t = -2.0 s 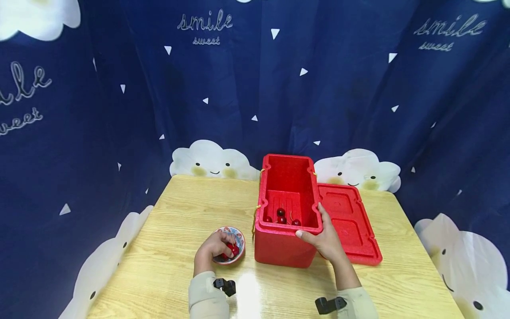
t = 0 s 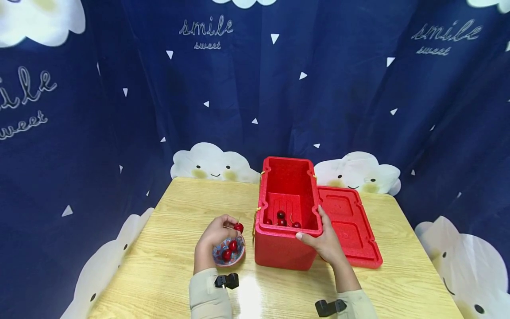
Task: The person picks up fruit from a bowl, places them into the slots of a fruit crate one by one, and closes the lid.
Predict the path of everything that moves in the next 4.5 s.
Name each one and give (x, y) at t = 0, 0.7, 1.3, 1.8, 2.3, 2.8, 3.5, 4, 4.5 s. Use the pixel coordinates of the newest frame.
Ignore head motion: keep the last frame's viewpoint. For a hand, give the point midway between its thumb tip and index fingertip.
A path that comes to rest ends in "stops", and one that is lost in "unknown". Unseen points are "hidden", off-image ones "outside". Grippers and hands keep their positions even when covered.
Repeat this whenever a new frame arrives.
dark red cherry: (238, 228) (246, 207) (257, 197) (263, 193) (269, 189) (275, 187) (286, 188) (292, 195) (293, 197)
left hand: (240, 229) (249, 208) (259, 198) (266, 193) (273, 189) (278, 188) (289, 189) (294, 196) (296, 198)

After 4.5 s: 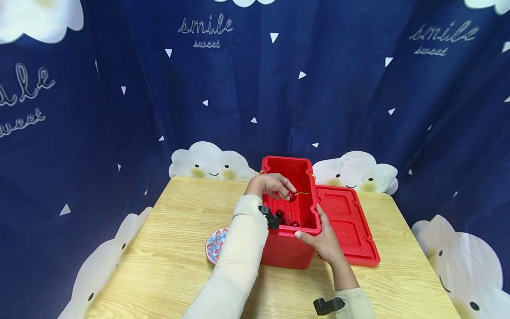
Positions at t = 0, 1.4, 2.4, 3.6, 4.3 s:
left hand: (295, 197) (277, 203) (247, 219) (235, 241) (236, 243)

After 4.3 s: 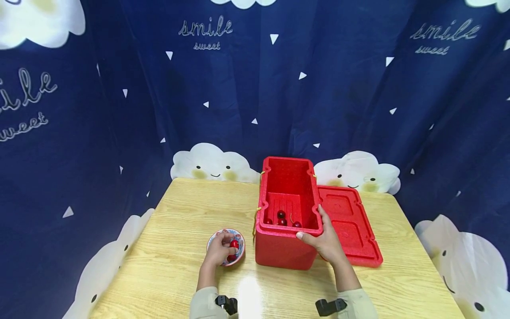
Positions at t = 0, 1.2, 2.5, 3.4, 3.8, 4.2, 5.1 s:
bright red cherry: (234, 245) (236, 240) (240, 213) (254, 197) (263, 190) (269, 185) (280, 187)
left hand: (237, 244) (239, 243) (244, 214) (258, 198) (267, 191) (273, 187) (283, 190)

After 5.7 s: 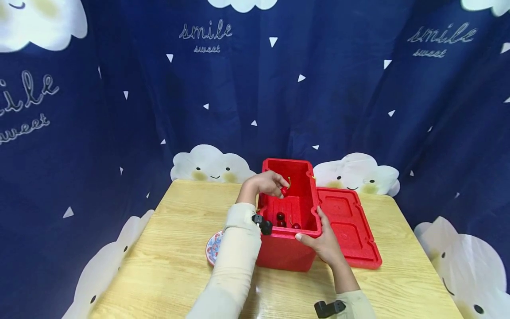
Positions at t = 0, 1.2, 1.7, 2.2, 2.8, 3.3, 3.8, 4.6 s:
left hand: (288, 193) (288, 199) (280, 207) (277, 205) (269, 208) (257, 216) (242, 229) (232, 245)

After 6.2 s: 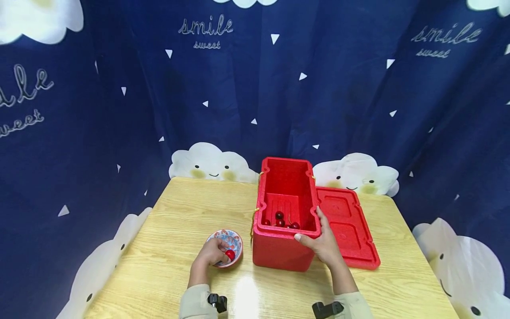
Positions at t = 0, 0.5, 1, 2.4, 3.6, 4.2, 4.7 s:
bright red cherry: (229, 255) (231, 254) (233, 247) (236, 217) (253, 189) (267, 189) (282, 190)
left hand: (230, 255) (232, 256) (237, 247) (239, 217) (257, 190) (272, 190) (287, 190)

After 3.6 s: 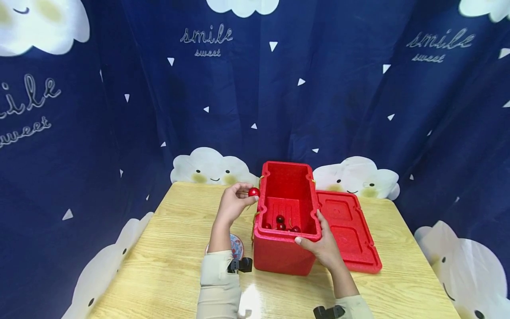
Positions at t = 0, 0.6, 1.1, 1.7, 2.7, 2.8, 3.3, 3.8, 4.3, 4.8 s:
bright red cherry: (253, 192) (267, 192) (282, 193) hidden hidden hidden hidden hidden hidden hidden
left hand: (257, 193) (272, 193) (287, 193) (289, 197) (289, 197) (289, 198) (288, 205) (291, 207) (305, 209) (324, 218)
right hand: (309, 223) (309, 223) (310, 223) (309, 223) (309, 223) (309, 222) (309, 224) (316, 224) (337, 222) (351, 228)

